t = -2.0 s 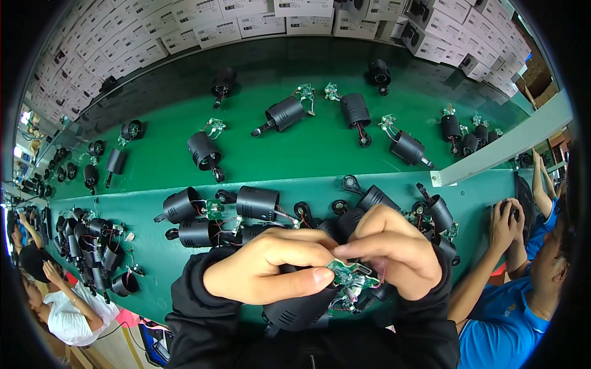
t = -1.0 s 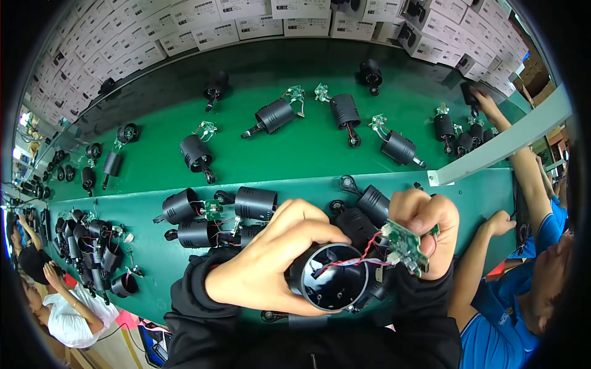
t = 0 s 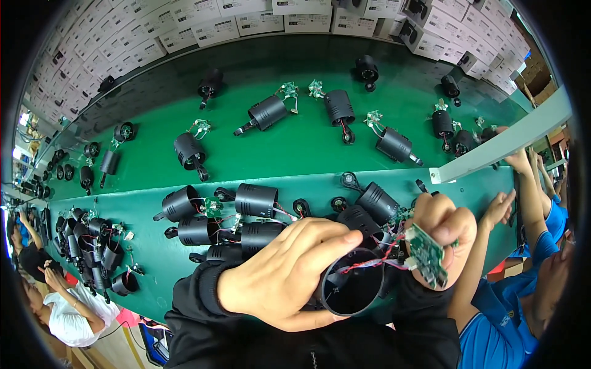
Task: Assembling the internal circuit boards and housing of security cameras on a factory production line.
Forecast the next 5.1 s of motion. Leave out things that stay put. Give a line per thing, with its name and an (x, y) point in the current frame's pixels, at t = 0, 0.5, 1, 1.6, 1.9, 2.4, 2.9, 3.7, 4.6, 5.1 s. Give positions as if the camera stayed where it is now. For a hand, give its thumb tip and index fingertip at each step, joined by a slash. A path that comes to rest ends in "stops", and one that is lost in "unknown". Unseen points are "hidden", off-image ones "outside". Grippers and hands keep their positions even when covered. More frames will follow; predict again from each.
black camera housing with wired circuit boards: (349, 281) (345, 277) (312, 272) (328, 259) (319, 250) (315, 258) (312, 255) (351, 272) (334, 263) (339, 271)
left hand: (344, 294)/(364, 241) (348, 273)/(354, 261) (328, 252)/(334, 241) (344, 265)/(350, 235) (325, 254)/(330, 223) (328, 266)/(325, 222) (318, 260)/(318, 219) (358, 285)/(366, 241) (347, 261)/(346, 227) (354, 277)/(346, 238)
right hand: (435, 272)/(435, 237) (378, 315)/(387, 288) (322, 280)/(333, 271) (342, 264)/(349, 256) (328, 267)/(338, 259) (328, 265)/(337, 258) (323, 259)/(333, 251) (398, 272)/(397, 262) (376, 279)/(388, 268) (355, 265)/(363, 260)

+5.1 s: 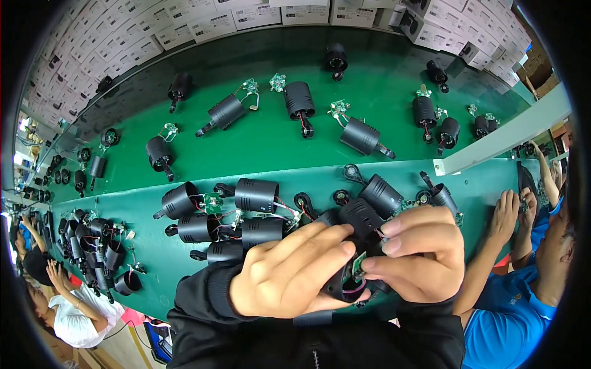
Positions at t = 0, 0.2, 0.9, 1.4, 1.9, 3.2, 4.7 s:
black camera housing with wired circuit boards: (340, 275) (338, 267) (333, 267) (321, 268) (345, 259) (381, 218) (341, 236)
left hand: (356, 281)/(347, 239) (356, 275)/(345, 230) (321, 284)/(345, 236) (313, 278)/(342, 236) (343, 272)/(367, 226) (354, 262)/(362, 205) (339, 248)/(352, 206)
right hand: (357, 268)/(367, 263) (351, 265)/(357, 260) (350, 307)/(356, 287) (327, 327)/(328, 297) (359, 272)/(360, 266) (358, 262)/(385, 181) (350, 247)/(351, 224)

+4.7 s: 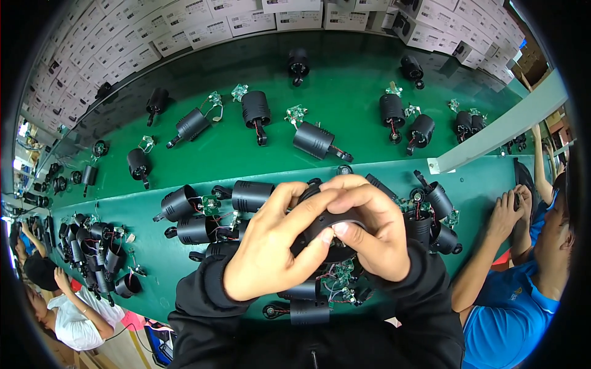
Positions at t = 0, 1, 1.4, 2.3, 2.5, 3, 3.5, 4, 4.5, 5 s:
black camera housing with wired circuit boards: (327, 227) (293, 72) (244, 74) stops
black camera housing with wired circuit boards: (191, 125) (200, 122) (201, 121) (331, 304) (346, 267) (377, 221) (412, 211) (407, 226) (419, 220) (425, 227)
left hand: (324, 237)/(336, 198) (275, 75)/(259, 63) (207, 129)/(196, 105) (312, 311)/(354, 249) (307, 293)/(355, 237) (358, 262)/(358, 195) (385, 256)/(404, 207) (386, 271)/(418, 219) (380, 285)/(406, 186) (380, 289)/(406, 207)
right hand: (333, 236)/(332, 212) (513, 281)/(502, 284) (485, 364)/(480, 350) (402, 204)/(370, 190) (402, 192)/(380, 176) (426, 186)/(419, 181) (429, 186)/(439, 192) (406, 213)/(413, 204) (445, 225)/(448, 198) (448, 231)/(450, 203)

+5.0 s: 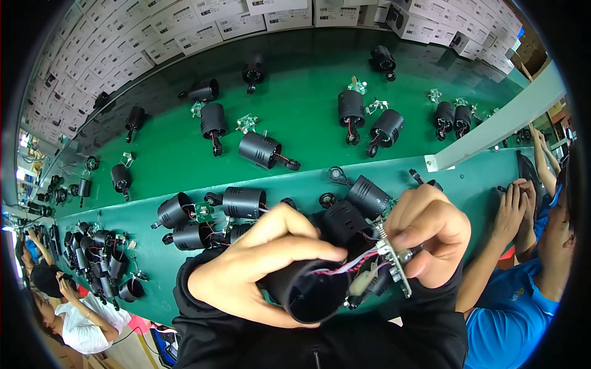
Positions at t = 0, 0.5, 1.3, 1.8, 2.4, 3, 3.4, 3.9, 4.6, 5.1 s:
black camera housing with wired circuit boards: (310, 290) (275, 264) (291, 267) (297, 286) (284, 274) (299, 261) (289, 259) (300, 285) (310, 294) (314, 308)
left hand: (309, 323)/(329, 245) (313, 259)/(302, 240) (332, 288)/(328, 242) (326, 297)/(314, 254) (297, 256)/(300, 243) (301, 270)/(307, 229) (293, 263)/(292, 224) (312, 295)/(301, 239) (331, 307)/(323, 274) (334, 317)/(313, 262)
right hand: (388, 275)/(393, 241) (326, 286)/(322, 259) (350, 288)/(344, 263) (392, 282)/(400, 260) (318, 292)/(330, 279) (317, 260)/(328, 260) (297, 282)/(299, 261) (335, 341)/(351, 305) (325, 331)/(337, 287) (363, 323)/(384, 299)

